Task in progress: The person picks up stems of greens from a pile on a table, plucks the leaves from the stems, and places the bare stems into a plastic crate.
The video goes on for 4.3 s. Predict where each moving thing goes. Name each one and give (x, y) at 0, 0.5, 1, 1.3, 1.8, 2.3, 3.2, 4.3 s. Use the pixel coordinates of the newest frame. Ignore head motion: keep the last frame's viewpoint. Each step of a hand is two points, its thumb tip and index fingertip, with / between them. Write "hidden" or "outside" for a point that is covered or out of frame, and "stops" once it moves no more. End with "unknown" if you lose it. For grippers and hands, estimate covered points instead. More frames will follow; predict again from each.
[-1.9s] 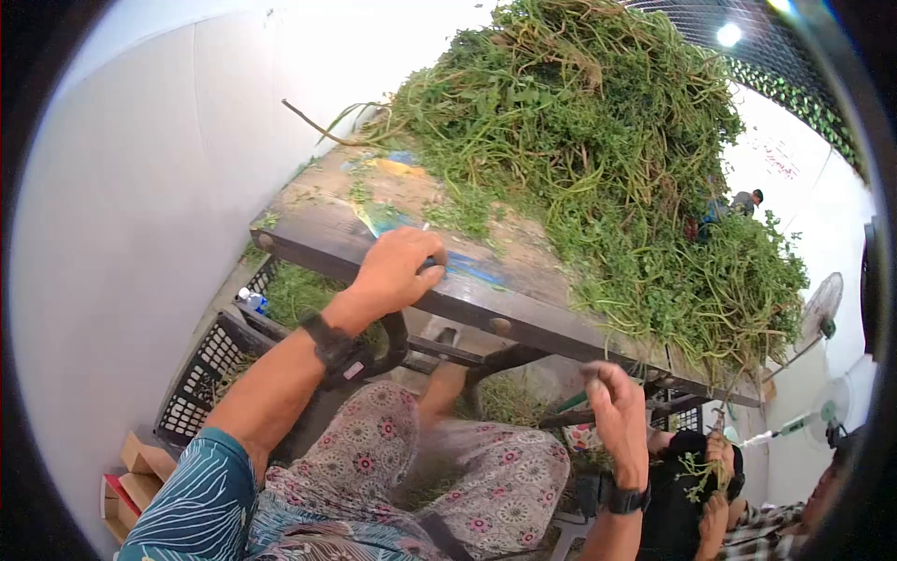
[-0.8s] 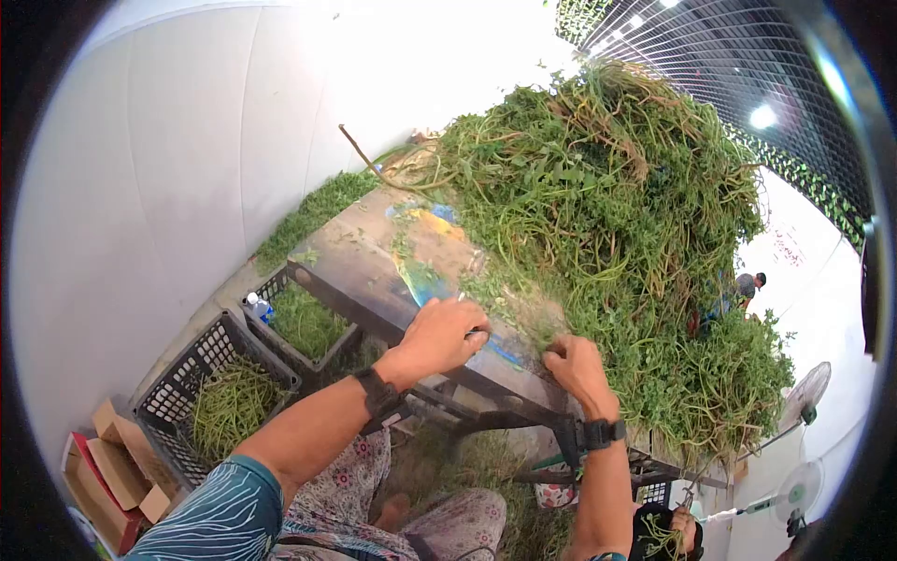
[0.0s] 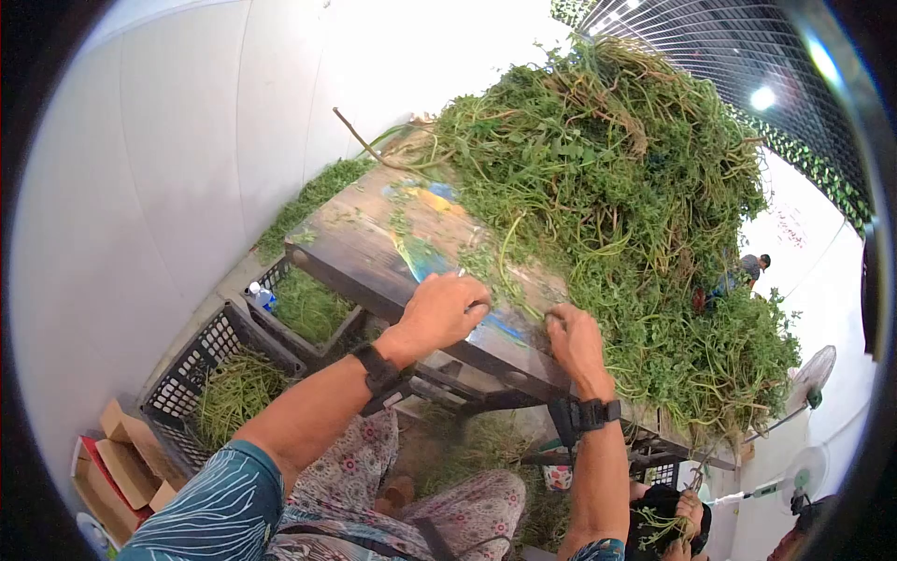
long curved green stem: (506, 273) (601, 280) (480, 340) (471, 362) (501, 404) (488, 392) (486, 402) (488, 460)
handful of plucked green leaves: hidden hidden hidden hidden (536, 477) (523, 484) (501, 497) (522, 482)
left hand: (482, 311)/(481, 306) (488, 308)/(485, 309) (509, 349)/(504, 366) (505, 378)/(493, 392) (528, 426)/(517, 432) (528, 412)/(516, 417) (510, 414)/(504, 421) (494, 485)/(476, 500)
right hand: (552, 321)/(551, 313) (614, 310)/(603, 309) (515, 419)/(502, 414) (514, 448)/(505, 441) (542, 456)/(534, 451) (480, 476)/(472, 468) (503, 474)/(496, 457) (531, 460)/(527, 449)

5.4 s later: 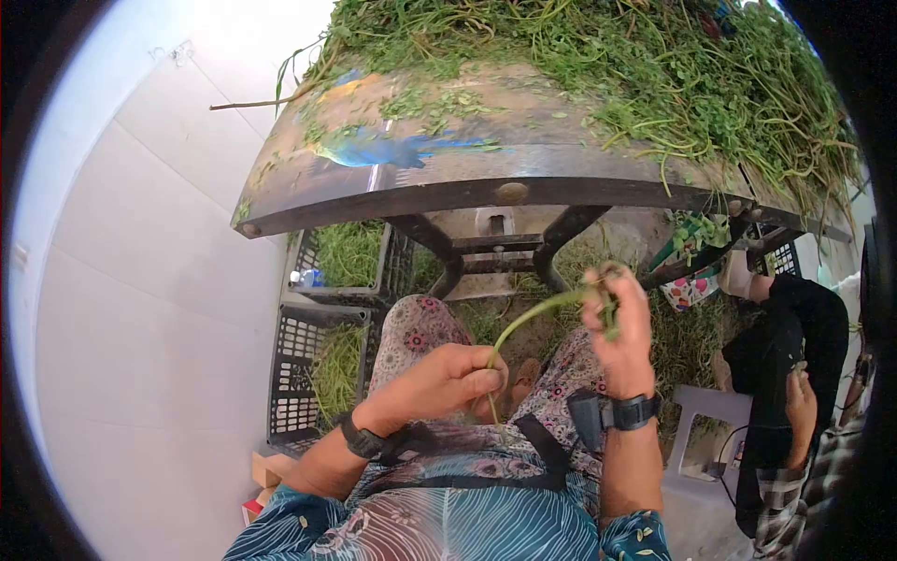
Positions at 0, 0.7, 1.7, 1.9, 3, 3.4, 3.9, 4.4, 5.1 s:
long curved green stem: (507, 332) (381, 293) (273, 354) hidden hidden hidden hidden hidden hidden
handful of plucked green leaves: (607, 307) (605, 338) (612, 358) (608, 357) (494, 345) (420, 340) hidden hidden hidden
left hand: (502, 376)/(499, 391) (386, 322)/(398, 337) (275, 366)/(282, 366) (286, 356)/(288, 349) (506, 357)/(518, 321) (435, 344)/(438, 315) (349, 280)/(368, 277) (309, 194)/(332, 191) (394, 132)/(394, 140)
right hand: (608, 280)/(603, 269) (622, 306)/(603, 305) (614, 330)/(610, 335) (602, 348)/(601, 337) (510, 328)/(509, 309) (516, 344)/(511, 335) (583, 285)/(578, 271) (547, 159)/(543, 141) (543, 154)/(540, 138)

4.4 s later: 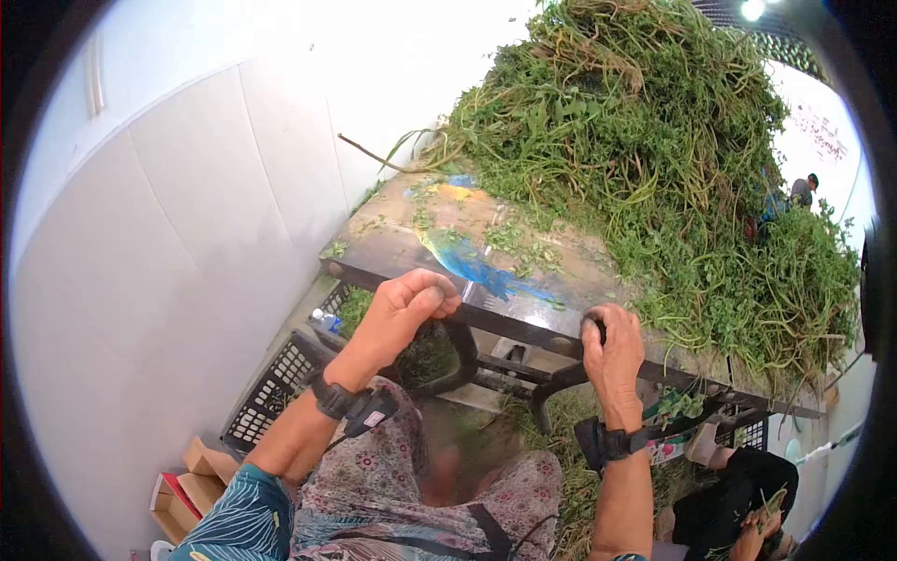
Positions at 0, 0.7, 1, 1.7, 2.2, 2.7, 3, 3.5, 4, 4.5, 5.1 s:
bunch of branching leafy stems: hidden hidden hidden (635, 200) (622, 196) (587, 222) (583, 247) (524, 262) (541, 255) (586, 263) (553, 285)
left hand: (440, 290)/(452, 295) (503, 267)/(498, 272) (505, 269)/(500, 270) (503, 274)/(501, 273) (505, 271)/(501, 270) (503, 270)/(500, 269) (504, 271)/(501, 271) (502, 268)/(497, 268) (486, 256)/(489, 246) (479, 252)/(480, 234) (453, 256)/(447, 248)
right hand: (595, 330)/(597, 316) (594, 326)/(595, 312) (637, 263)/(635, 252) (645, 183)/(658, 187) (637, 166)/(632, 169) (596, 211)/(592, 201) (591, 255)/(585, 249) (565, 284)/(556, 266) (597, 259)/(589, 258) (722, 217)/(714, 211) (643, 288)/(630, 288)

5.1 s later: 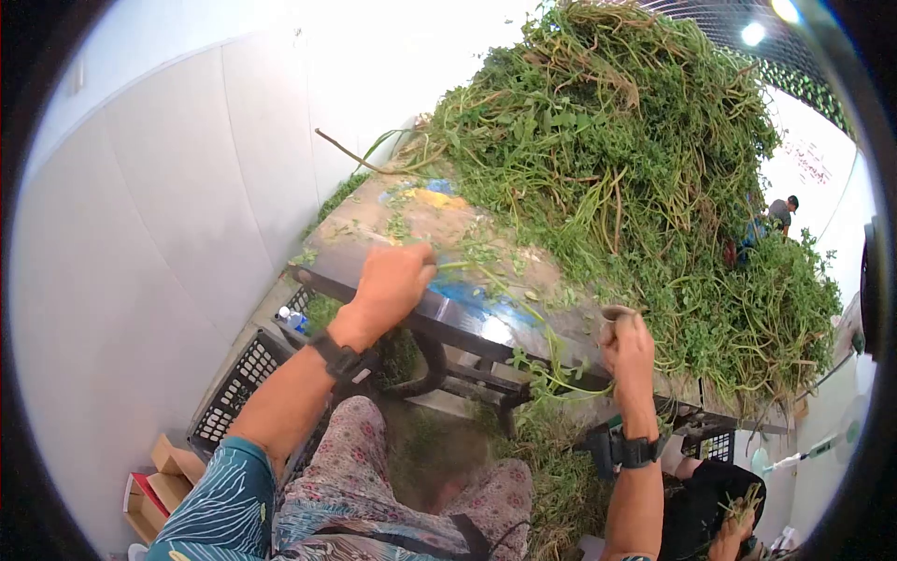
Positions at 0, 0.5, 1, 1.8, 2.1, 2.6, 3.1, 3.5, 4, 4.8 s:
bunch of branching leafy stems: (533, 309) (535, 289) (445, 436) (458, 436) (450, 427) (469, 442) (467, 433) (461, 433) (455, 408) (469, 429)
left hand: (430, 272)/(424, 262) (429, 299)/(444, 294) (421, 429)/(430, 417) (447, 417)/(454, 409) (445, 417)/(451, 414) (469, 451)/(469, 445) (469, 429)/(474, 425) (458, 418)/(460, 411) (437, 392)/(439, 384) (470, 430)/(470, 424)
right hand: (624, 316)/(610, 314) (735, 374)/(725, 367) (675, 425)/(668, 416) (463, 457)/(462, 445) (500, 449)/(502, 433) (486, 442)/(485, 432) (472, 454)/(474, 431) (480, 451)/(487, 430) (481, 462)/(482, 449) (481, 448)/(474, 448)

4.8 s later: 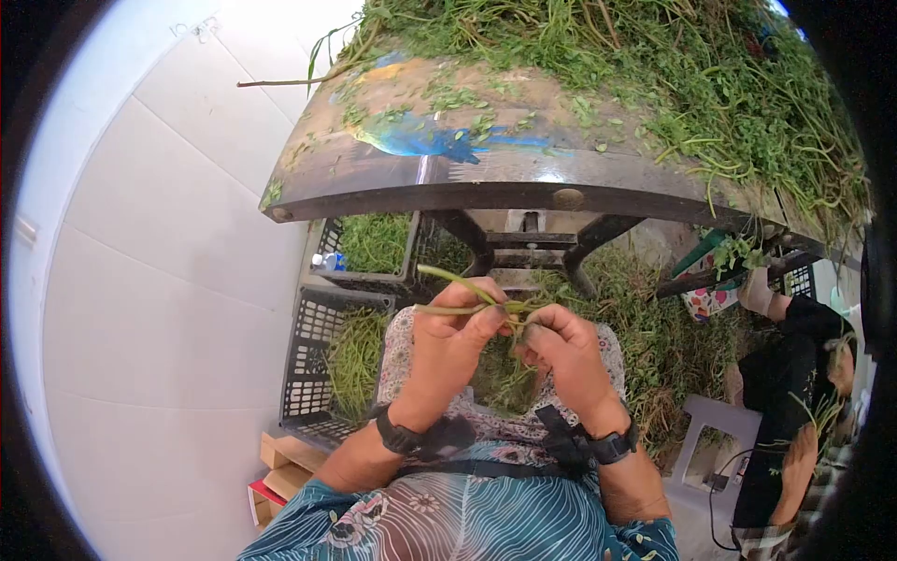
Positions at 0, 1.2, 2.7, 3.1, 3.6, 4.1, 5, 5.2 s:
bunch of branching leafy stems: (505, 309) (467, 294) (471, 301) (475, 307) (486, 312) (470, 326) (479, 345) (480, 348)
handful of plucked green leaves: hidden hidden (529, 376) (549, 360) hidden hidden hidden hidden
left hand: (500, 310)/(501, 302) (429, 278)/(431, 269) (437, 288)/(440, 279) (448, 303)/(447, 300) (461, 304)/(460, 308) (401, 300)/(402, 299) (450, 308)/(450, 310) (462, 319)/(468, 313)
right hand: (530, 329)/(523, 330) (582, 331)/(572, 318) (525, 352)/(513, 366) (539, 338)/(530, 351) (550, 341)/(543, 340) (594, 327)/(589, 323) (546, 348)/(542, 335) (551, 331)/(546, 322)

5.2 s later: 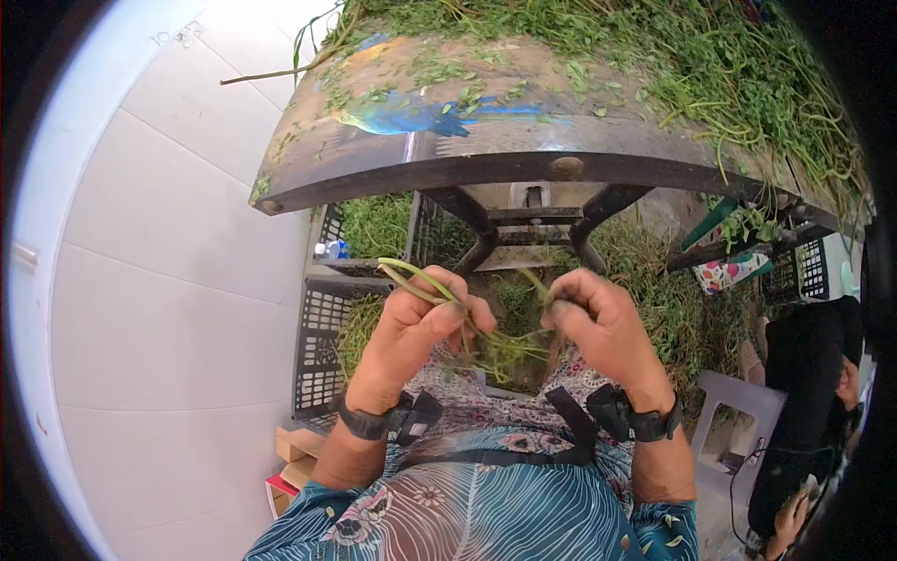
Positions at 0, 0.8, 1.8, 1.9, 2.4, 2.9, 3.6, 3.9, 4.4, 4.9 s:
bunch of branching leafy stems: (479, 334) (481, 315) (454, 290) (450, 288) (453, 276) (463, 276) (449, 284) (456, 285) (448, 292) (476, 300)
handful of plucked green leaves: hidden hidden hidden hidden hidden hidden (595, 326) (589, 327) (580, 328) (573, 329)
left hand: (457, 304)/(464, 297) (467, 295)/(477, 293) (358, 243)/(373, 237) (369, 242)/(383, 239) (369, 238)/(383, 235) (390, 239)/(404, 239) (360, 240)/(369, 235) (381, 242)/(393, 240) (373, 247)/(385, 253) (418, 259)/(435, 254)
right hand: (556, 313)/(550, 302) (529, 340)/(522, 325) (533, 333)/(529, 307) (516, 345)/(511, 315) (517, 332)/(522, 311) (518, 331)/(518, 315) (590, 294)/(582, 287) (518, 325)/(516, 301) (541, 320)/(532, 315) (578, 307)/(568, 303)

